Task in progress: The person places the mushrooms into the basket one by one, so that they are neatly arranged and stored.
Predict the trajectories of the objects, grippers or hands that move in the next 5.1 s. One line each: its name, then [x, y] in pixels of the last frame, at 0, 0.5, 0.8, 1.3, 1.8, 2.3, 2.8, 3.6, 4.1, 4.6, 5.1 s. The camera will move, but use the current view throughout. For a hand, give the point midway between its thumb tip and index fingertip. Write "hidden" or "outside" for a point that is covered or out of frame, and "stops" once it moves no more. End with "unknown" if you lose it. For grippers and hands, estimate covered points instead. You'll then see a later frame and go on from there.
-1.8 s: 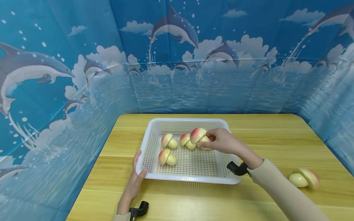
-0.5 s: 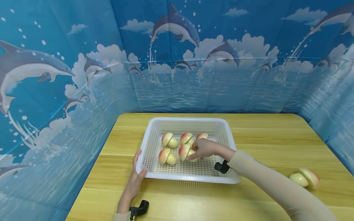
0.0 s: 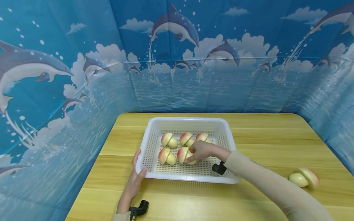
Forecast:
right hand: [196, 159] [196, 160] [196, 161] [196, 162] [197, 163] [196, 163] [196, 163] [202, 149] [220, 131] [261, 131] [293, 149]

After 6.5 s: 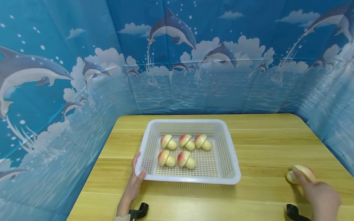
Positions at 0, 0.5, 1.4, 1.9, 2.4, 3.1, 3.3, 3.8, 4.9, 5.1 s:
yellow toy mushroom with red-tipped cap: [301, 174] [298, 173] [295, 170] [292, 167] [286, 160] [271, 142] [265, 136] [242, 128] [212, 138] [209, 140]
right hand: [306, 183] [300, 181] [299, 177] [296, 175] [291, 167] [277, 150] [269, 144] [248, 136] [221, 145] [219, 147]

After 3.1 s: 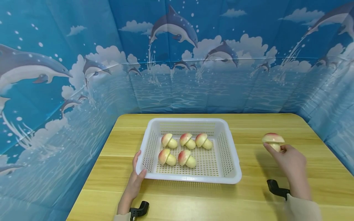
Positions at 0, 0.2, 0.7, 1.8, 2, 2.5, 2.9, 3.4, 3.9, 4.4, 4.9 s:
yellow toy mushroom with red-tipped cap: [273, 142] [267, 136] [244, 128] [214, 137] [211, 139] [208, 141] [206, 147] [205, 151] [205, 154] stops
right hand: [278, 150] [271, 144] [250, 136] [222, 145] [220, 146] [217, 149] [215, 153] [215, 154] [214, 157] stops

